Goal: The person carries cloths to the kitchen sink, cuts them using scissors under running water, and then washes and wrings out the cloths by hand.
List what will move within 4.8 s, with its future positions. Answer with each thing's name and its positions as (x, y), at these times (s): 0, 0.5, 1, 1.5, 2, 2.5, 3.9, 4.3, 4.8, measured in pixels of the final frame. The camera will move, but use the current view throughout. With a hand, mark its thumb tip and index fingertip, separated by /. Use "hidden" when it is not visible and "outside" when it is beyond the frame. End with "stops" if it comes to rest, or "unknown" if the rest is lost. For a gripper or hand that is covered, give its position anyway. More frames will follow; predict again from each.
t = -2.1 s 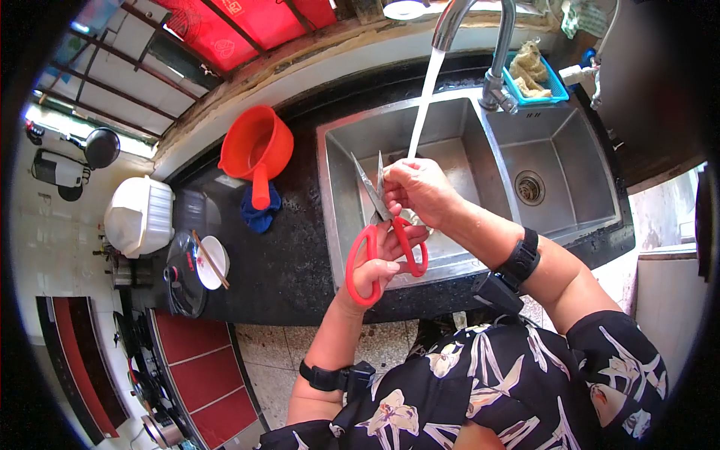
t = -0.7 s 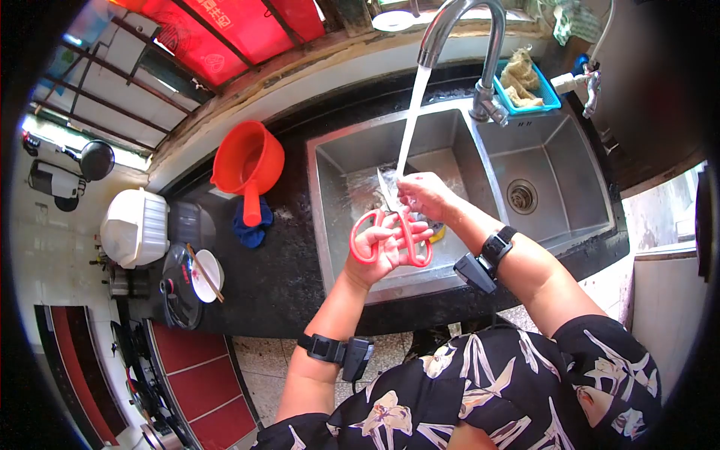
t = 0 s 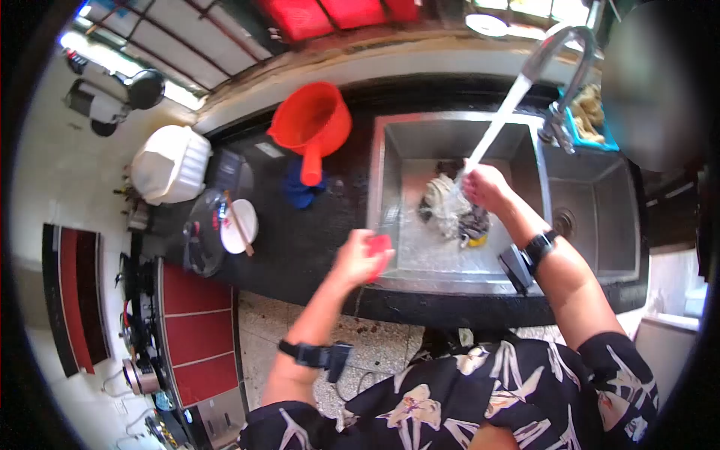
red-handled scissors: (377, 247) (319, 238) stops
cream cloth: (441, 202) (441, 202) (449, 214) (442, 238) (438, 247) (413, 225) hidden (405, 227) (405, 227)
gray star-patterned cloth: (470, 220) (470, 220) (470, 220) (469, 199) (489, 209) (466, 203) (473, 235) stops
chrome gooseneck faucet spout: (565, 34) (565, 34) (565, 34) (565, 34) (565, 34) (565, 34) (565, 34) (551, 37) (568, 61)
left hand: (389, 253)/(371, 234) (332, 244)/(326, 225) (439, 221)/(440, 212) (454, 246)/(459, 243) (414, 240)/(433, 232) (389, 215)/(406, 208) (483, 147)/(483, 137) (504, 128)/(503, 113) (445, 243)/(443, 226)
right hand: (463, 172)/(463, 176) (463, 159)/(461, 156) (518, 192)/(515, 187) (530, 214)/(528, 207) (484, 249)/(475, 211) (477, 185)/(475, 184) (488, 137)/(487, 136) (530, 64)/(522, 56) (562, 88)/(548, 83)

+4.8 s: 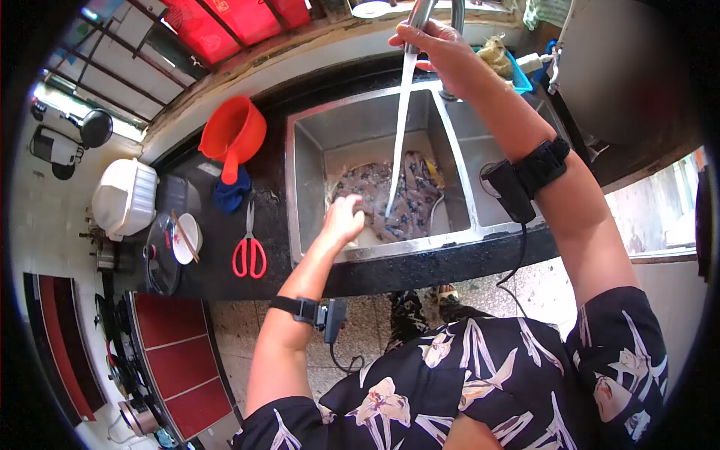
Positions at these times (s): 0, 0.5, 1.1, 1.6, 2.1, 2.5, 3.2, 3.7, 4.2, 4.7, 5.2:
chrome gooseneck faucet spout: (424, 9) (415, 33) stops
left hand: (360, 212)/(357, 198) (355, 232)/(352, 229) (353, 231)/(351, 229) stops
right hand: (398, 28)/(395, 32) (394, 153)/(392, 152) (388, 179)/(389, 181) (433, 198)/(436, 196) (434, 196)/(438, 196) (433, 194)/(438, 195) (433, 190)/(437, 192) (433, 189)/(435, 191) (430, 169)/(435, 179) (434, 156)/(433, 167) (431, 157)/(432, 169)

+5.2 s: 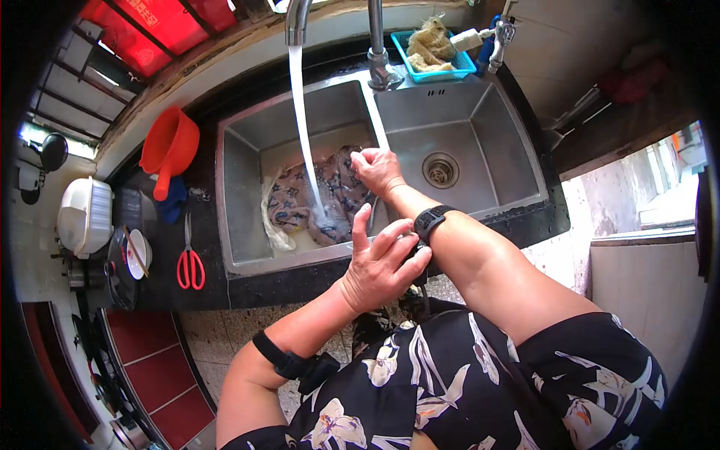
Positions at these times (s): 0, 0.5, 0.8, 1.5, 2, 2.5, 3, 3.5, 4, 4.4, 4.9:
cream cloth: (276, 232) (276, 232) (276, 232) (276, 232) (276, 232) (276, 232) (276, 232) (276, 232) (276, 232) (289, 208) (263, 171)
gray star-patterned cloth: (318, 196) (318, 196) (318, 196) (318, 196) (318, 196) (318, 196) (318, 196) (322, 186) (304, 164) (312, 161) (295, 174)
left hand: (407, 266)/(426, 250) (407, 270)/(421, 260) (391, 265)/(408, 252) (243, 201)/(250, 201) (257, 194)/(254, 186) (248, 192)/(249, 190) (283, 229)/(280, 201) (290, 169)/(291, 166) (275, 179)/(277, 173) (305, 229)/(316, 217) (245, 172)/(243, 165)
right hand: (353, 155)/(356, 167) (346, 173)/(357, 179) (345, 169)/(353, 176) (311, 231)/(334, 242) (265, 281)/(271, 296) (252, 270)/(264, 287) (366, 203)/(367, 170) (366, 207)/(368, 184) (366, 203)/(372, 188) stops

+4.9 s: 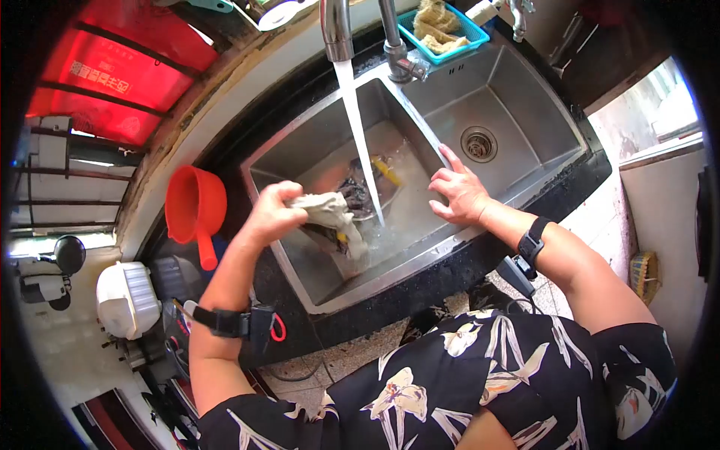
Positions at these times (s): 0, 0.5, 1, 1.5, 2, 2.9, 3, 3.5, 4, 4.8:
cream cloth: (330, 211) (271, 170) (384, 188) (390, 192) (390, 192) (390, 192) (387, 197) (360, 212) (320, 193) (290, 193)
gray star-patterned cloth: (358, 200) (357, 177) (364, 204) (348, 212) stops
chrome gooseneck faucet spout: (335, 16) (335, 16) (335, 16) outside (270, 22) outside stops
left hand: (302, 215)/(296, 208) (225, 179)/(218, 167) (349, 198)/(349, 176) (334, 31)/(309, 12) (283, 28)/(260, 10) (362, 172)/(359, 162) (384, 191)/(380, 175) (341, 218)/(339, 210) (273, 171)/(276, 165) (227, 207)/(228, 196)
right hand: (436, 201)/(436, 188) (437, 201)/(436, 189) (439, 201)/(438, 191) (438, 201)/(438, 192) (438, 200)/(437, 193) (436, 202)/(438, 191) (437, 201)/(438, 191) (437, 200)/(438, 191) (438, 202)/(437, 190) (334, 149)/(327, 150)

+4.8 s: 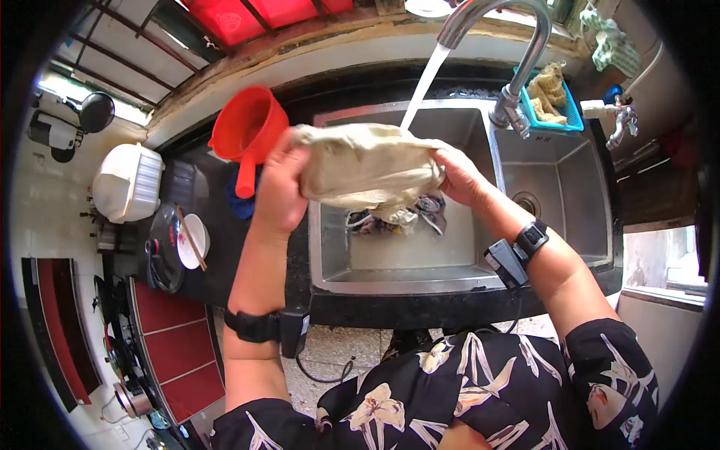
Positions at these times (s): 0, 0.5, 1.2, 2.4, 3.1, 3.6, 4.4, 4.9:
cream cloth: (369, 169) (398, 189) (368, 235) (408, 259) (387, 256) (371, 168) (403, 189) (425, 191)
gray star-patterned cloth: (407, 216) (407, 216) (407, 216) (417, 233) (444, 250) (442, 243) stops
left hand: (315, 149)/(323, 139) (404, 196)/(396, 166) (339, 268)/(344, 258) (340, 269)/(342, 262) (340, 268)/(342, 262) (341, 146)/(352, 133) (382, 204)/(379, 200) (414, 187)/(413, 180)
right hand: (428, 152)/(419, 149) (393, 174)/(391, 170) (401, 216)/(391, 201) (465, 243)/(463, 231) (431, 246)/(429, 238) (393, 243)/(388, 230) (533, 128)/(526, 140) (416, 170)/(409, 176)

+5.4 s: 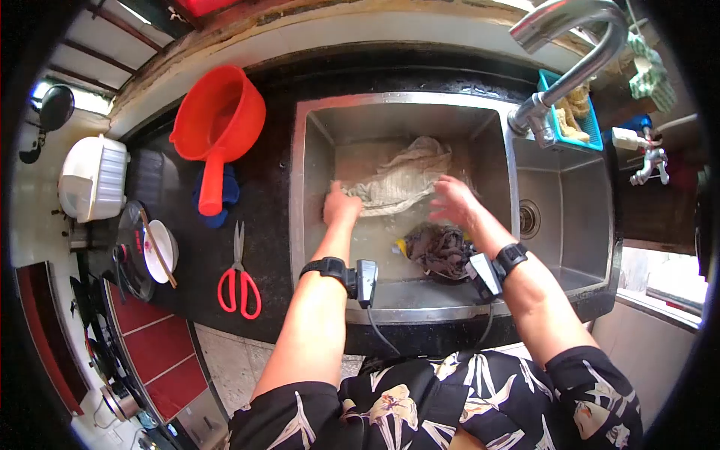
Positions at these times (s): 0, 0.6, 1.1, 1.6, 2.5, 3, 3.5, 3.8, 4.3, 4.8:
cream cloth: (399, 182) (412, 176) (404, 179) (398, 199) (383, 199) (402, 198) (445, 199) (434, 200) (407, 191) (399, 161)
left hand: (351, 198)/(341, 185) (435, 176)/(428, 172) (442, 188)/(435, 191) (377, 187)/(360, 187) (402, 229)/(390, 218) (381, 182)/(379, 168) (457, 207)/(458, 198) (434, 183)/(429, 179) (374, 198)/(371, 188) (379, 158)/(376, 155)
right hand: (432, 183)/(437, 177) (431, 167)/(422, 172) (444, 176)/(426, 186) (435, 183)/(430, 194) (411, 249)/(408, 246) (448, 189)/(444, 188) (443, 175)/(427, 190) (437, 180)/(425, 183) (441, 197)/(453, 180) (427, 189)/(427, 176)

